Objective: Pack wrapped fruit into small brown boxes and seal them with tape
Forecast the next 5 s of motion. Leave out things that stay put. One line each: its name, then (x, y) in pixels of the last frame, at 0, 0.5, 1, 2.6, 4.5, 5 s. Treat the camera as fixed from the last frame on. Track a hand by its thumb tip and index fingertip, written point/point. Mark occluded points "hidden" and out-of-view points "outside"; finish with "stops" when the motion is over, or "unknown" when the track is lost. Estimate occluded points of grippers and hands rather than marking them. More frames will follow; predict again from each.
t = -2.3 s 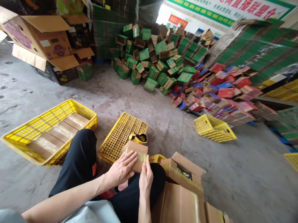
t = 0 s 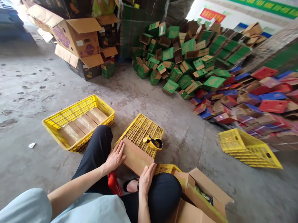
left hand: (124, 155)/(125, 144) (132, 162)/(133, 152) (122, 152)/(124, 142) (121, 152)/(122, 142) (126, 144)/(124, 142) (121, 138)/(125, 143)
right hand: (147, 166)/(153, 163) (139, 166)/(145, 160) (136, 165)/(140, 158) (132, 161)/(135, 153) (143, 168)/(152, 167) (123, 160)/(132, 153)

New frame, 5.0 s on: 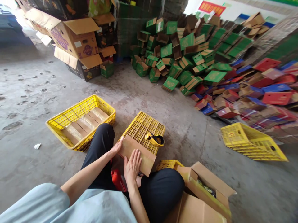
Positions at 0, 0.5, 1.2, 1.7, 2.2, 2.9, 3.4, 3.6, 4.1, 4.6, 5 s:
small taped brown cardboard box: (137, 156) (136, 156) (137, 156) (136, 156) (137, 156) (135, 156) (136, 154) (136, 156) (150, 167) (150, 168) (150, 165)
left hand: (123, 136)/(127, 140) (121, 136)/(126, 141) (122, 136)/(127, 140) (122, 136)/(127, 140) (121, 136)/(127, 140) (123, 137)/(128, 142) (132, 163)/(134, 143) (139, 178)/(142, 152) (152, 202)/(158, 173) (139, 191)/(144, 168) (142, 188)/(146, 165)
right hand: (126, 157)/(135, 149) (124, 155)/(129, 146) (122, 157)/(126, 148) (122, 158)/(125, 150) (116, 153)/(120, 144) (149, 163)/(153, 161) unknown

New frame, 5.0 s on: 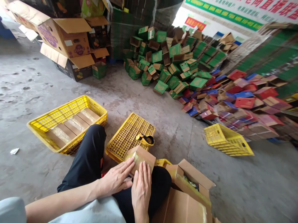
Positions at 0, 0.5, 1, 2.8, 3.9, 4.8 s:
small taped brown cardboard box: (140, 162) (140, 161) (139, 162) (138, 169) (142, 163) (139, 161)
left hand: (132, 184)/(136, 163) (131, 181)/(136, 161) (126, 179)/(134, 162) (127, 174)/(133, 160) (132, 174)/(134, 159) (129, 173)/(134, 156)
right hand: (135, 174)/(141, 162) (137, 161)/(136, 152) (135, 158)/(135, 150) (151, 170)/(149, 159) (139, 176)/(147, 166) (133, 166)/(135, 155)

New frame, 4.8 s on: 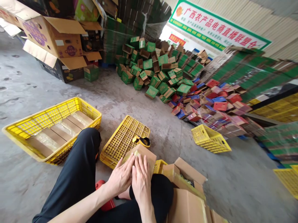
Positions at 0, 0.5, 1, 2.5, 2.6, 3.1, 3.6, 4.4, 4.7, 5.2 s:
small taped brown cardboard box: (140, 161) (144, 169) (138, 165) (129, 161) (129, 160) (129, 161) (128, 159) (130, 159) stops
left hand: (130, 175)/(135, 157) (128, 161)/(129, 160) (119, 158)/(122, 154) (119, 166)/(123, 155) (118, 165)/(123, 154) (120, 167)/(122, 152) (129, 176)/(133, 160) (120, 160)/(120, 148) (117, 155)/(119, 148) (118, 156)/(119, 149)
right hand: (134, 167)/(136, 155) (144, 174)/(158, 164) (155, 176)/(158, 168) (123, 165)/(125, 156) (122, 164)/(122, 154) (131, 165)/(132, 158) (138, 168)/(139, 161) (137, 166)/(140, 160) (122, 160)/(125, 153) (128, 162)/(131, 154)

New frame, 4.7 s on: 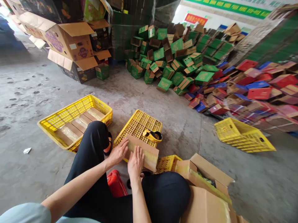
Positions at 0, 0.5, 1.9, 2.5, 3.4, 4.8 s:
left hand: (127, 147)/(129, 141) (128, 148)/(129, 143) (135, 156)/(134, 144) (132, 152)/(129, 139) (135, 158)/(138, 149) (131, 148)/(130, 134)
right hand: (132, 153)/(136, 146) (138, 155)/(141, 148) (159, 155)/(152, 157) (158, 159)/(157, 157) (137, 157)/(140, 150) unknown

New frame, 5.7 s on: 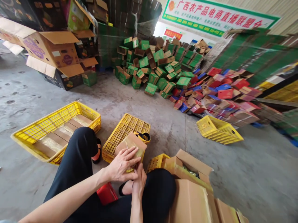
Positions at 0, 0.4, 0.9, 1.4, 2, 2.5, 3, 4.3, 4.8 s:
left hand: (138, 178)/(142, 158) (140, 177)/(141, 155) (139, 168)/(141, 153) (133, 152)/(133, 138) (134, 160)/(135, 142) (127, 158)/(129, 143) (124, 156)/(127, 146) (127, 160)/(129, 148) (123, 155)/(127, 147)
right hand: (141, 165)/(135, 160) (137, 167)/(138, 158) (142, 157)/(143, 148) (141, 156)/(143, 148) (137, 156)/(138, 147) (135, 152)/(135, 144) (129, 149)/(129, 140) (137, 167)/(138, 155) (136, 165)/(138, 155)

